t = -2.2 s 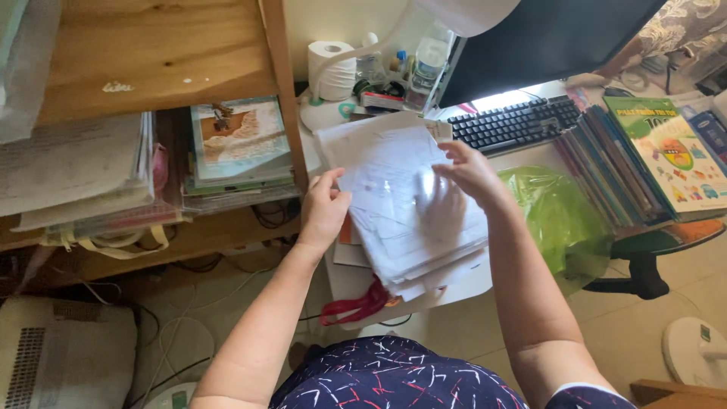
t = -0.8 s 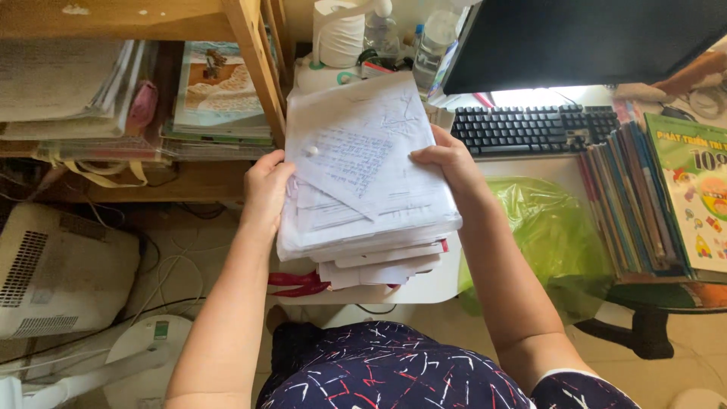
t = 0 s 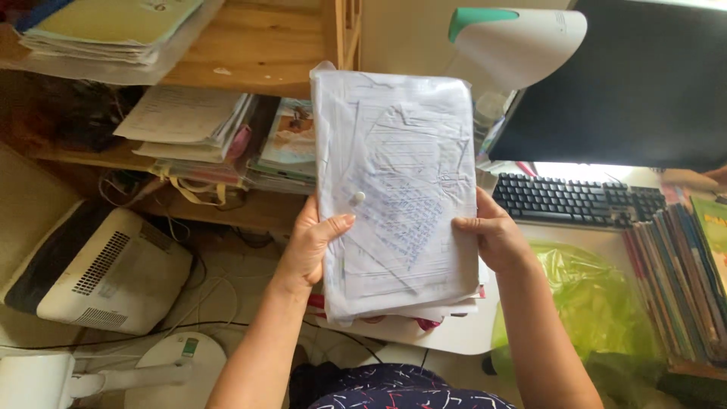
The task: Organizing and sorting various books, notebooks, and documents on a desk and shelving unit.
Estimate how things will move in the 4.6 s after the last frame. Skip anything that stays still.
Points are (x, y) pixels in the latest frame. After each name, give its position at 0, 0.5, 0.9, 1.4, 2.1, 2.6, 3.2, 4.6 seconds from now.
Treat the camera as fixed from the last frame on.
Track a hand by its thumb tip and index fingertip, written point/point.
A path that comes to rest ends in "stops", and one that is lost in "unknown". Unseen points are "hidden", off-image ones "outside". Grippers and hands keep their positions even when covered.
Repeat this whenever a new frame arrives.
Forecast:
clear plastic snap folder of papers: (396, 193) (389, 108) (380, 204) (385, 202) (380, 181) (367, 154) (371, 152) (391, 212)
left hand: (350, 219)/(347, 183) (321, 194)/(318, 174) (304, 186)/(284, 157) (260, 178)/(313, 161) (317, 191)/(306, 154) (326, 175)/(321, 132) (351, 140)/(328, 93) (359, 202)/(357, 187)
right hand: (456, 220)/(452, 183) (445, 171)/(449, 138) (426, 162)/(430, 156) (433, 175)/(441, 166) (476, 174)/(485, 124) (427, 178)/(451, 138) (414, 226)/(419, 201) (422, 198)/(434, 182)

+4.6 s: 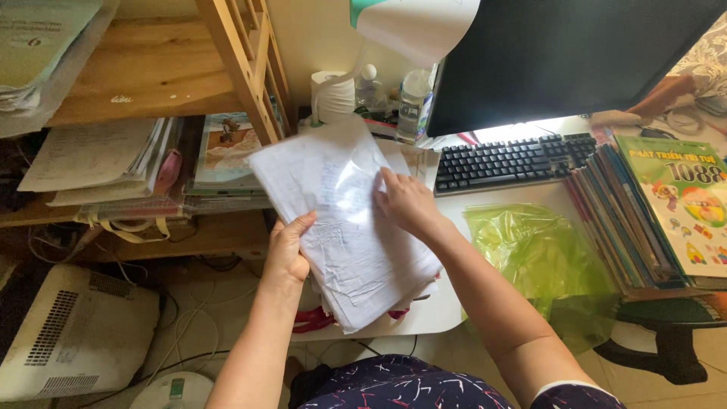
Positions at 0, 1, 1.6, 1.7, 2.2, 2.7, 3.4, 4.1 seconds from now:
clear plastic snap folder of papers: (346, 218) (358, 230) (349, 223) (350, 221) (363, 236) (408, 213) (472, 233) (460, 230)
left hand: (311, 214)/(307, 198) (304, 211)/(306, 201) (291, 216)/(292, 201) (290, 216)/(292, 201) (300, 212)/(293, 200) (351, 205)/(336, 180) (481, 227)/(448, 202) (450, 215)/(436, 179)
right hand: (375, 197)/(385, 179) (427, 193)/(409, 194) (411, 182)/(402, 180) (410, 184)/(399, 183) (409, 208)/(392, 195) (456, 174)/(436, 151) (469, 209)/(467, 181) (471, 207)/(469, 180)

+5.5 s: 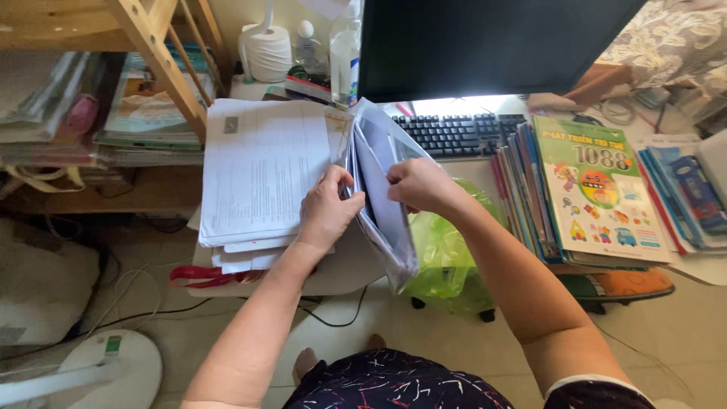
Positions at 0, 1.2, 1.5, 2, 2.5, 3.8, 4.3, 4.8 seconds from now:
clear plastic snap folder of papers: (383, 193) (400, 187) (401, 185) (395, 186) (421, 186) (433, 183) (438, 185) (426, 189)
left hand: (363, 193)/(346, 180) (371, 177)/(366, 174) (366, 177)/(363, 174) (370, 187)/(367, 165) (395, 183)/(395, 171) (403, 193)/(406, 191) (407, 200)/(410, 198) (392, 207)/(398, 202)
right hand: (390, 195)/(390, 191) (406, 184)/(398, 176) (407, 183)/(406, 175) (386, 196)/(389, 182) (427, 174)/(427, 166) (437, 168)/(433, 164) (458, 176)/(454, 173) (432, 184)/(420, 168)

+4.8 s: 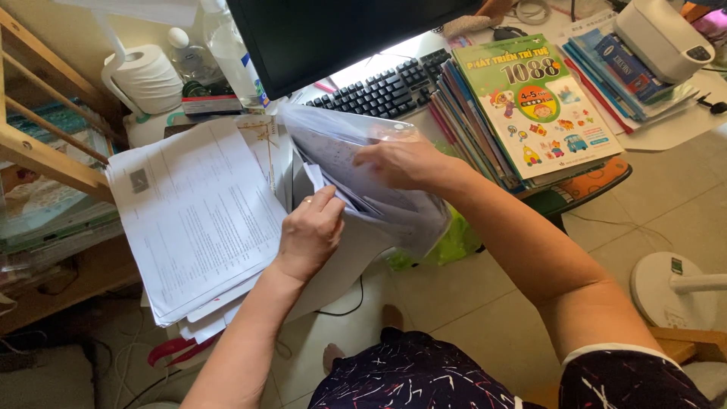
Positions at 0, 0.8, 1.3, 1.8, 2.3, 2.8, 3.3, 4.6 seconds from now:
clear plastic snap folder of papers: (366, 180) (362, 179) (365, 183) (360, 181) (365, 191) (347, 197) (377, 191) (203, 251)
green plastic bag: (449, 239) (449, 239) (449, 239) (449, 239) (449, 239) (449, 239) (449, 239) (413, 208)
left hand: (336, 213)/(340, 206) (330, 221)/(329, 219) (345, 212)/(348, 183) (342, 206)/(348, 166) (354, 212)/(353, 168) (347, 219)/(323, 181) (353, 220)/(325, 187) (173, 278)/(159, 256)
right hand: (370, 171)/(352, 157) (373, 172)/(358, 165) (367, 164)/(359, 163) (357, 170)/(347, 151) (407, 147)/(448, 62) (359, 228)/(352, 156) (399, 189)/(387, 125) (379, 248)/(380, 218)

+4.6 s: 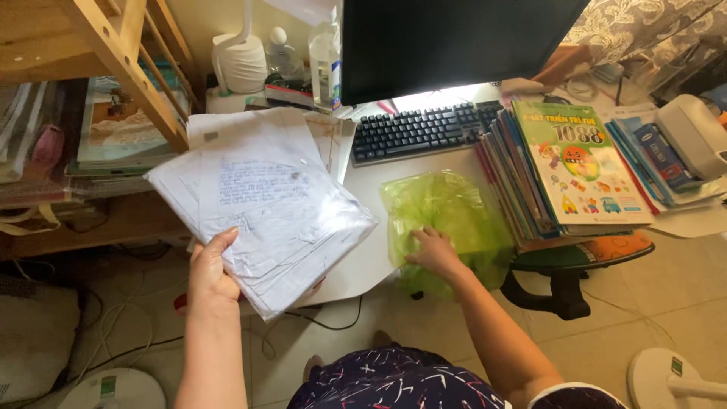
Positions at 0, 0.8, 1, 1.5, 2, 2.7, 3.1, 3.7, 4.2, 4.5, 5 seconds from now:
clear plastic snap folder of papers: (264, 216) (269, 212) (271, 211) (265, 213) (262, 215) (261, 214) (261, 174) (228, 22) (324, 160) (320, 160) (336, 157)
left hand: (236, 232)/(224, 211) (235, 227)/(229, 213) (237, 228)/(232, 214) (239, 225)/(230, 217) (238, 226)/(230, 219) (230, 233)/(208, 205) (214, 230)/(198, 193) (196, 144)/(177, 109) (232, 133)/(208, 97) (247, 136)/(173, 74) (254, 121)/(195, 73)
right hand: (408, 259)/(414, 232) (422, 136)/(435, 108) (329, 185)/(334, 140) (307, 172)/(301, 165) (302, 185)/(298, 172) (316, 180)/(332, 135) (349, 205)/(339, 172) (363, 135)/(358, 106) (362, 95)/(367, 83) (381, 75)/(378, 69) (389, 88)/(392, 69)

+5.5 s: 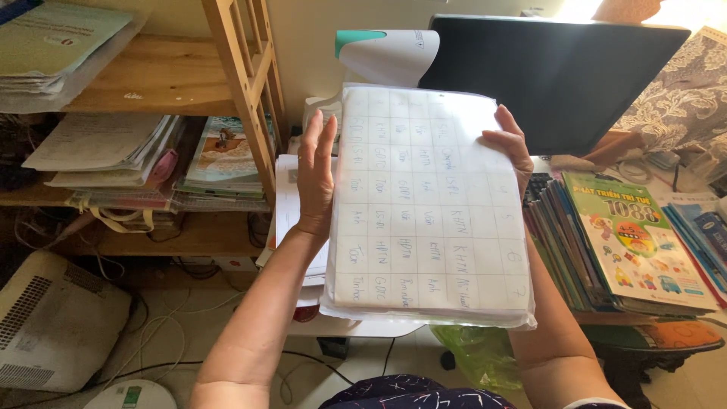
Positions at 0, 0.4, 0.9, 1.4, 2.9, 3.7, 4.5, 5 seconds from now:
clear plastic snap folder of papers: (428, 202) (438, 202) (495, 197) (425, 128) (232, 267) (257, 283) (157, 214) (81, 97)
left hand: (366, 164)/(332, 121) (381, 166)/(346, 118) (384, 164)/(382, 150) (365, 169)/(363, 150) (174, 325)/(151, 284) (194, 336)/(178, 294) (42, 252)/(62, 206) outside
right hand: (482, 160)/(485, 142) (487, 161)/(485, 148) (520, 187)/(489, 157) (482, 193)/(469, 160) (325, 300)/(317, 243) (350, 290)/(322, 244) (271, 238)/(257, 194) (175, 139)/(186, 100)

